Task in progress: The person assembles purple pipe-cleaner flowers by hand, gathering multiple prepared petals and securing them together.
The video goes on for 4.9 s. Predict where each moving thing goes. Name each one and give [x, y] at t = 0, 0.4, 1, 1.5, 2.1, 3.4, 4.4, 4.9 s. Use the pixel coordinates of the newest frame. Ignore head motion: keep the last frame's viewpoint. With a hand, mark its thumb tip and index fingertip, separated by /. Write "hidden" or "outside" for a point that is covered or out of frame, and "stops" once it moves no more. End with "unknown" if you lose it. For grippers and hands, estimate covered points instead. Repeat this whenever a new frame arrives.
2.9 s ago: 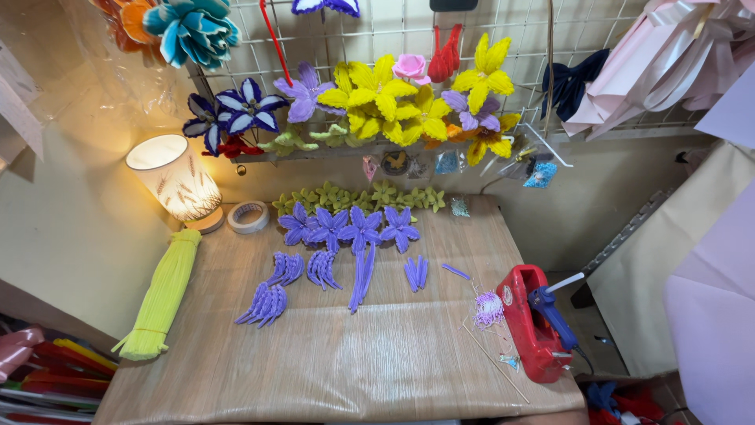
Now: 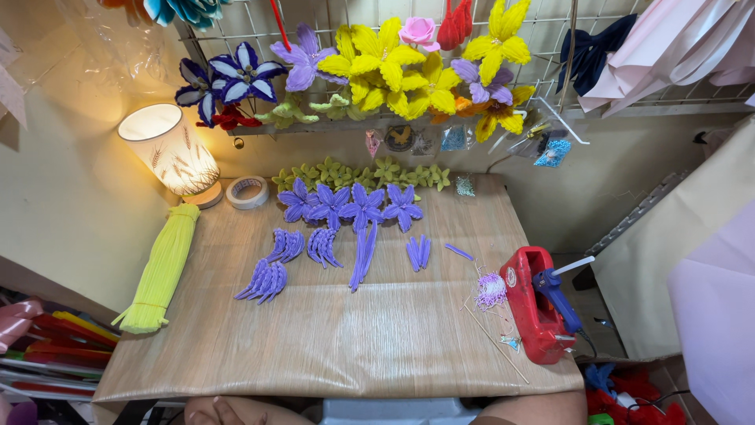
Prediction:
long purple pipe cleaner: hidden hidden hidden hidden hidden [374, 261] [391, 288] [391, 281]

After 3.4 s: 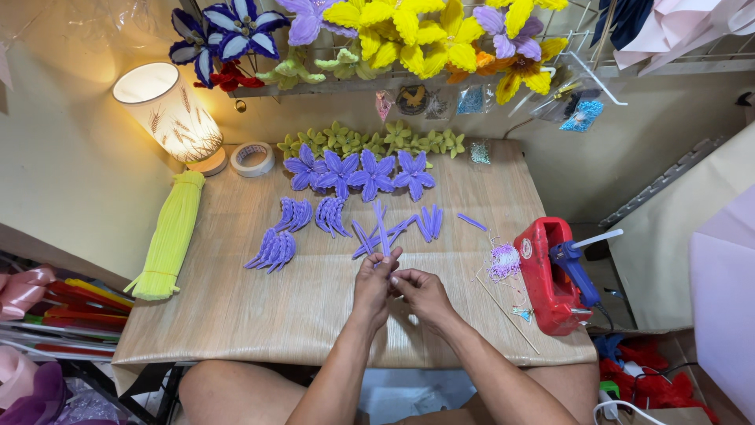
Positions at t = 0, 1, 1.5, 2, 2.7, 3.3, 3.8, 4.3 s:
long purple pipe cleaner: [383, 234] [401, 261] [401, 254] [397, 244] [421, 258] [436, 258] [447, 260] [445, 260]
short purple pipe cleaner piece: hidden hidden hidden hidden [429, 275] [440, 290] [450, 293] [450, 292]
left hand: [388, 258]/[383, 257] [405, 267]/[405, 270] [400, 256]/[402, 260] [401, 248]/[403, 249] [423, 276]/[423, 279] [356, 257]/[352, 236] unknown
right hand: [390, 281]/[388, 278] [409, 266]/[409, 266] [418, 260]/[421, 248] [416, 259]/[420, 243] [430, 263]/[422, 257] [437, 276]/[427, 276] [447, 275]/[439, 276] [446, 276]/[440, 277]

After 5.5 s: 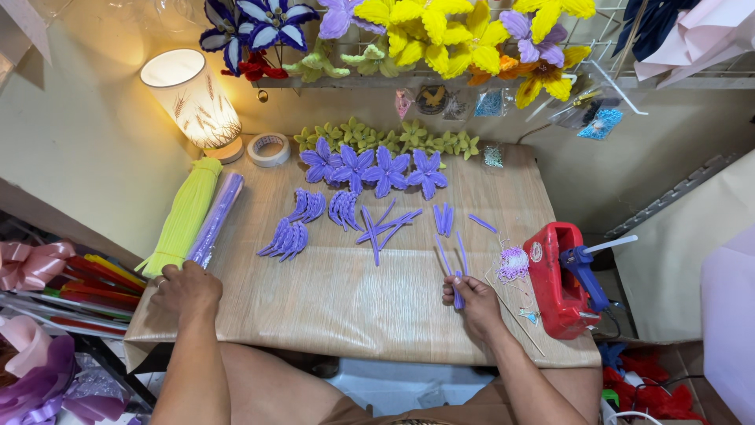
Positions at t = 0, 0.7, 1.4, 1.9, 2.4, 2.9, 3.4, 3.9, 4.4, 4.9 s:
long purple pipe cleaner: [454, 263] [444, 250] [434, 261] [426, 264] [445, 262] [434, 269] [432, 265] [430, 263] [432, 257] [416, 247]
short purple pipe cleaner piece: [458, 296] [444, 287] [441, 287] [444, 285] [455, 282] [442, 285] [444, 294] [450, 300] [448, 297] [434, 280]
left hand: [202, 275]/[189, 272] [438, 290]/[441, 283] [443, 284]/[443, 280] [436, 292]/[431, 297] [425, 288]/[428, 295] [431, 284]/[437, 279] [428, 273]/[431, 268] [440, 271]/[441, 274] [440, 272]/[438, 277] [428, 260]/[426, 268]
right hand: [455, 278]/[448, 278] [452, 267]/[439, 264] [440, 268]/[440, 264] [445, 289]/[449, 285] [465, 271]/[457, 268] [446, 276]/[440, 276] [444, 283]/[444, 288] [440, 287]/[441, 292] [443, 282]/[443, 287] [439, 291]/[437, 296]

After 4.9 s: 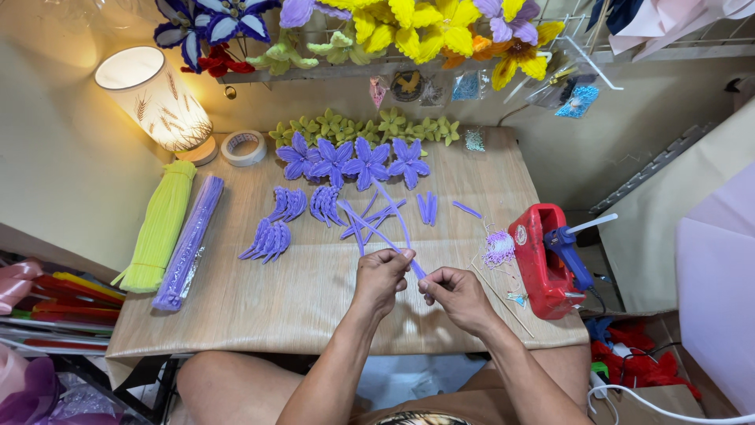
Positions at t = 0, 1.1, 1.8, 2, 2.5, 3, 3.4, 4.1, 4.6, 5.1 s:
long purple pipe cleaner: [398, 238] [432, 245] [398, 250] [402, 247] [414, 249] [420, 253] [443, 262] [439, 255] [433, 250] [446, 253]
short purple pipe cleaner piece: [418, 270] [427, 278] [401, 290] [404, 292] [412, 295] [412, 297] [422, 308] [424, 308] [430, 301] [430, 299]
short purple pipe cleaner piece: [467, 209] [467, 209] [467, 209] [467, 209] [467, 209] [456, 222] [454, 243] [451, 291] [435, 297] [436, 299]
left hand: [411, 251]/[409, 259] [427, 279]/[429, 284] [400, 267]/[403, 269] [404, 268]/[407, 269] [414, 271]/[419, 273] [417, 275]/[422, 276] [432, 290]/[435, 288] [432, 283]/[435, 284] [430, 276]/[434, 278] [428, 279]/[430, 273]
right hand: [423, 282]/[422, 287] [429, 262]/[429, 274] [457, 228]/[458, 205] [474, 252]/[463, 241] [476, 241]/[471, 211] [473, 233]/[466, 236] [431, 278]/[429, 268] [443, 276]/[442, 271] [444, 257]/[442, 248] [435, 278]/[432, 274]

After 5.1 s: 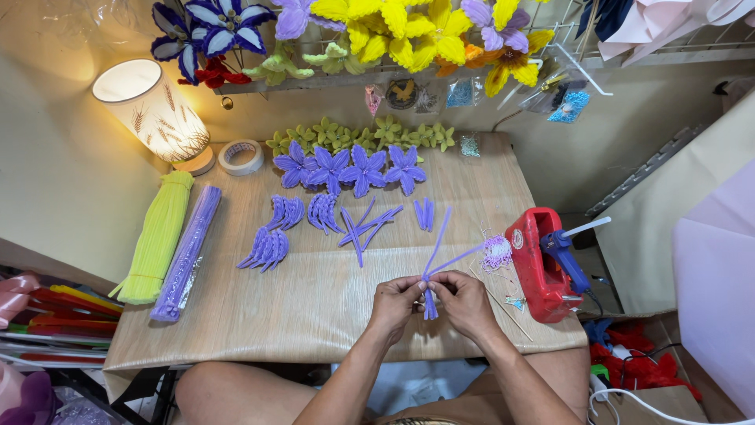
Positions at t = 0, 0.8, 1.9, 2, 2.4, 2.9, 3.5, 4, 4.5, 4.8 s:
long purple pipe cleaner: [442, 259] [459, 271] [463, 266] [464, 266] [463, 262] [456, 283] [437, 292] [438, 290] [432, 288] [432, 289]
short purple pipe cleaner piece: [428, 305] [425, 304] [425, 285] [427, 288] hidden hidden hidden hidden hidden hidden
left hand: [426, 285]/[428, 279] [427, 282]/[429, 275] [425, 289]/[421, 287] [426, 291]/[421, 293] [425, 287]/[419, 297] [419, 285]/[421, 288] [424, 293]/[422, 295] [426, 295]/[426, 299] [423, 293]/[421, 294] [421, 290]/[420, 291]
right hand: [432, 284]/[429, 280] [428, 285]/[424, 286] [438, 273]/[440, 290] [437, 274]/[442, 291] [436, 275]/[437, 289] [432, 282]/[424, 282] [436, 294]/[433, 297] [437, 293]/[439, 300] [436, 287]/[435, 293] [435, 291]/[432, 290]

